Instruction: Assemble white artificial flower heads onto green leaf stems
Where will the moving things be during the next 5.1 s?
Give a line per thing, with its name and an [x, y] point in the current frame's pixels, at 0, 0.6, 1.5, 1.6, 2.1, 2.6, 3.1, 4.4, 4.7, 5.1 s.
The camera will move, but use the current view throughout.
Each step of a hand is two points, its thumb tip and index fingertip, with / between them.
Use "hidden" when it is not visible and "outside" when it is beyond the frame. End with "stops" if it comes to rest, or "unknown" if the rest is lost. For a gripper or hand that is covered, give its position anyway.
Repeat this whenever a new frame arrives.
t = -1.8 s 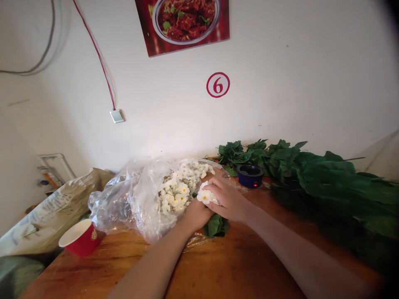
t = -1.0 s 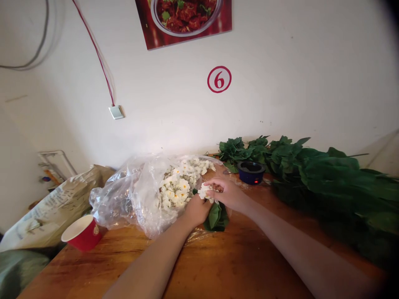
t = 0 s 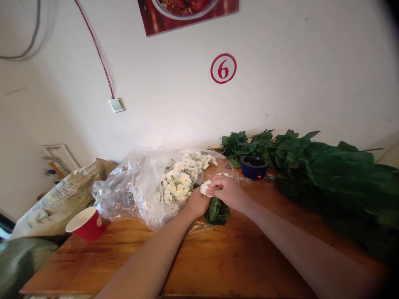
white flower cluster: [206, 189] [240, 158] [247, 153] [245, 153] [246, 151] [245, 153] [246, 151] [242, 175] stops
left hand: [213, 191]/[217, 191] [219, 194]/[218, 198] [221, 194]/[217, 201] stops
right hand: [207, 191]/[207, 192] [240, 158]/[239, 159] [248, 153]/[247, 153] [248, 153]/[246, 153] [249, 151]/[247, 152] [247, 153]/[245, 154] [246, 151]/[246, 151] [240, 172]/[242, 172] stops

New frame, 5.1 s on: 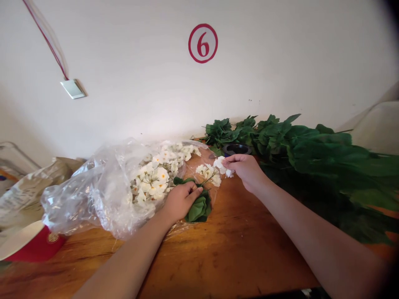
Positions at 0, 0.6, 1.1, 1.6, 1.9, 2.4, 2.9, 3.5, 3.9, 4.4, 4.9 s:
white flower cluster: [223, 166] [223, 166] [224, 166] [224, 169] [226, 177] [225, 176] [221, 176] [219, 178] [218, 179] [218, 179] [220, 171]
right hand: [221, 163]/[223, 163] [222, 163]/[223, 162] [222, 162]/[224, 161] [221, 163]/[223, 164] [220, 179]/[216, 168] [221, 180]/[216, 175] [221, 178]/[216, 177] [220, 182]/[216, 183] [220, 184]/[217, 185] [220, 183]/[216, 182] [218, 175]/[214, 172]

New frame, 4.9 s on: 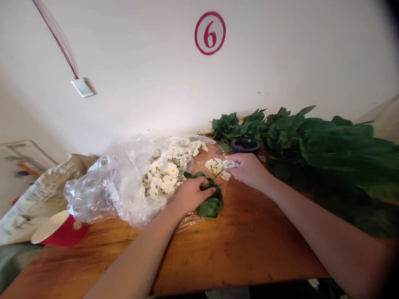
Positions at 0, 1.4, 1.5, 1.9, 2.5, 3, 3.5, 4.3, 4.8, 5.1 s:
green leaf stem: [210, 202] [205, 192] [203, 191] [205, 192] [208, 191] [207, 190] [208, 191] [209, 197] stops
white flower cluster: [229, 165] [229, 157] [228, 156] [230, 156] [232, 156] [228, 151] [229, 151] [235, 166] [238, 169] [236, 166]
left hand: [215, 189]/[206, 192] [210, 191]/[205, 173] [207, 189]/[204, 172] [202, 184]/[203, 173] [208, 181]/[207, 176] [206, 176]/[208, 175] [206, 175]/[204, 176] [210, 181]/[202, 190] [210, 189]/[208, 195] [209, 189]/[204, 192]
right hand: [227, 169]/[223, 167] [212, 183]/[210, 186] [213, 185]/[215, 191] [213, 193]/[217, 194] [207, 179]/[207, 179] [206, 178]/[204, 179] [206, 179]/[205, 177] [209, 180]/[205, 180] [215, 185]/[206, 179] [217, 182]/[207, 176]

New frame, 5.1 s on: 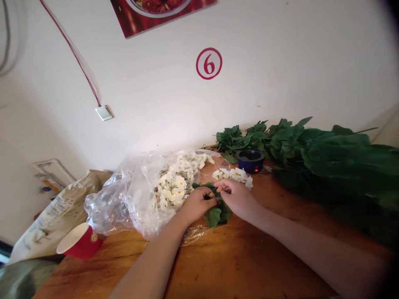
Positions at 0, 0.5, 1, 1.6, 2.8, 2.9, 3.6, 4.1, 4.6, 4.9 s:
white flower cluster: [242, 177] [242, 177] [240, 180] [238, 182] [245, 185] [247, 186] [241, 183] [237, 181] hidden hidden
white flower cluster: hidden hidden hidden hidden [201, 170] [210, 171] [209, 177] [220, 143] [207, 175] [209, 168]
right hand: [225, 193]/[214, 187] [228, 192]/[217, 188] [225, 185]/[215, 182] [194, 175]/[194, 179] [211, 170]/[212, 171] [214, 166]/[215, 165] [215, 170]/[217, 174] [231, 150]/[233, 152] [211, 164]/[214, 165] [218, 162]/[221, 166]

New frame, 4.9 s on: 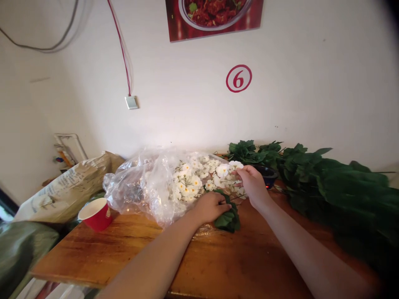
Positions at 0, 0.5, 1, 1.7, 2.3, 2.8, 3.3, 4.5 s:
white flower cluster: [227, 173] [224, 176] [220, 178] [222, 176] [221, 177] [217, 178] [220, 180] [224, 185]
left hand: [231, 207]/[225, 210] [232, 206]/[222, 211] [228, 204]/[220, 212] [231, 204]/[228, 208] [234, 205]/[232, 200] [228, 192]/[229, 195] [231, 193]/[234, 194] [231, 201]/[234, 203]
right hand: [237, 169]/[239, 174] [232, 175]/[234, 177] [232, 179]/[231, 183] [233, 176]/[233, 180] [232, 178]/[230, 182] [226, 184]/[226, 186] [216, 190]/[218, 186] [221, 188]/[216, 179]

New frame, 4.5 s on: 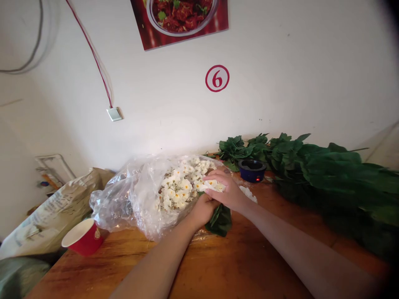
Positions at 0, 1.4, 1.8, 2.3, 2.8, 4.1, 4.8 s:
white flower cluster: [213, 185] [209, 189] [213, 191] [208, 191] [210, 192] [238, 156] [244, 157]
left hand: [223, 200]/[226, 202] [219, 198]/[222, 200] [219, 198]/[222, 200] [220, 197]/[224, 191] [220, 197]/[223, 198] [224, 199]/[218, 206] [222, 197]/[217, 206]
right hand: [210, 189]/[204, 180] [209, 192]/[209, 195] [211, 201]/[207, 192] [207, 195]/[208, 197] [208, 193]/[208, 196] [240, 153]/[240, 153] [244, 155]/[243, 157]

